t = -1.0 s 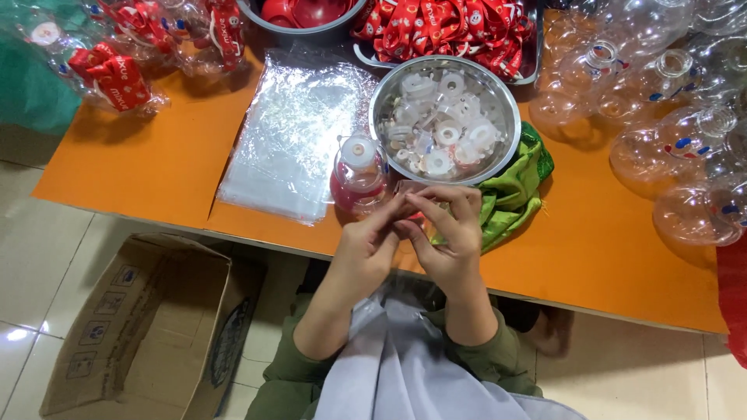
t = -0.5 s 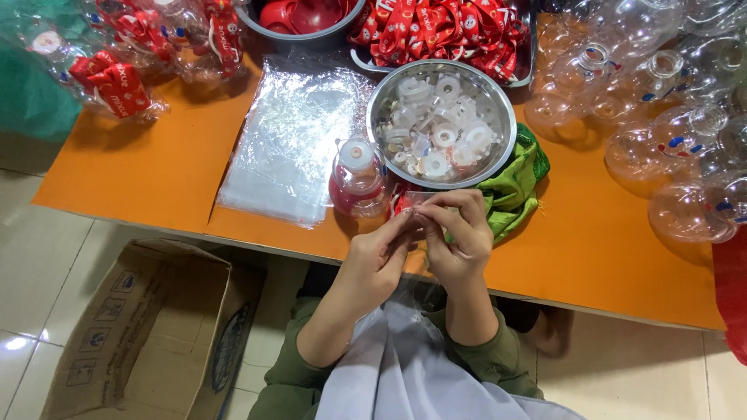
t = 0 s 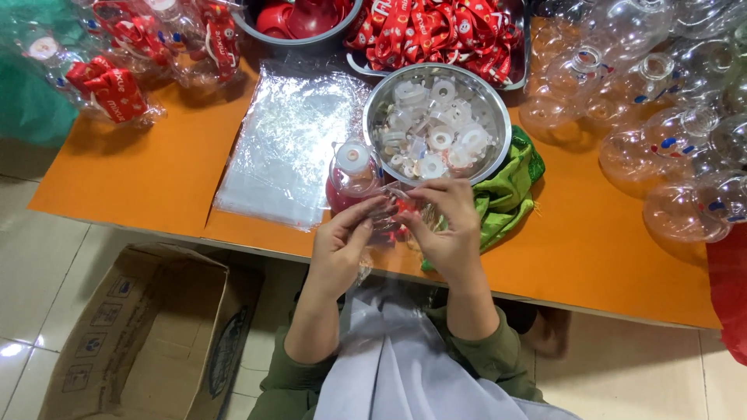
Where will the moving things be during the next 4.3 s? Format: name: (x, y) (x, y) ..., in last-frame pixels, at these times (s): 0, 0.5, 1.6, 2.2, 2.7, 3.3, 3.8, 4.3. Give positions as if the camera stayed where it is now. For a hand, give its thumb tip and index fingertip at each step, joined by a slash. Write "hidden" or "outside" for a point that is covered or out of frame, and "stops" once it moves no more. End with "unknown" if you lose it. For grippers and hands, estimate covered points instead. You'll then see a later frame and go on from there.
clear plastic bag: (391, 243) (394, 242) (391, 240) (385, 238) (387, 239) (387, 233) (391, 231) (362, 244)
left hand: (375, 221)/(389, 195) (377, 222)/(378, 192) (373, 225)/(366, 193) (362, 221)/(354, 194) (360, 213)/(364, 199) (352, 204)/(364, 204) (345, 199)/(363, 203) (321, 212)/(327, 205)
right hand: (397, 210)/(411, 194) (444, 180)/(445, 178) (438, 181)/(438, 182) (415, 201)/(427, 182) (440, 175)/(438, 176) (437, 184)/(444, 172) (452, 173)/(450, 174) (415, 192)/(404, 191)

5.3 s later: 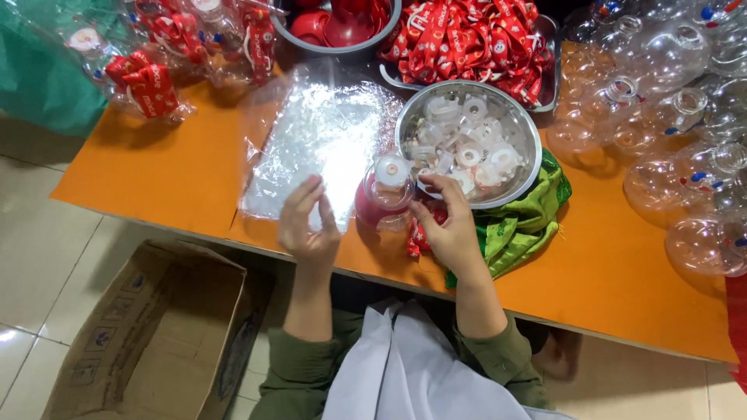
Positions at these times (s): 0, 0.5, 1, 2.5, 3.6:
clear plastic bag: (292, 146) (291, 185) (297, 179) (312, 183) (304, 181)
clear bottle with red base and white cap: (386, 192) (386, 192) (387, 190) (385, 199) (371, 196)
left hand: (324, 194)/(326, 189) (347, 172)/(348, 163) (351, 172)/(354, 166) (324, 190)/(320, 180) (315, 180)/(300, 169)
right hand: (410, 203)/(419, 177) (395, 208)/(421, 166) (377, 211)/(406, 158) (374, 223)/(409, 152) (352, 224)/(388, 172)

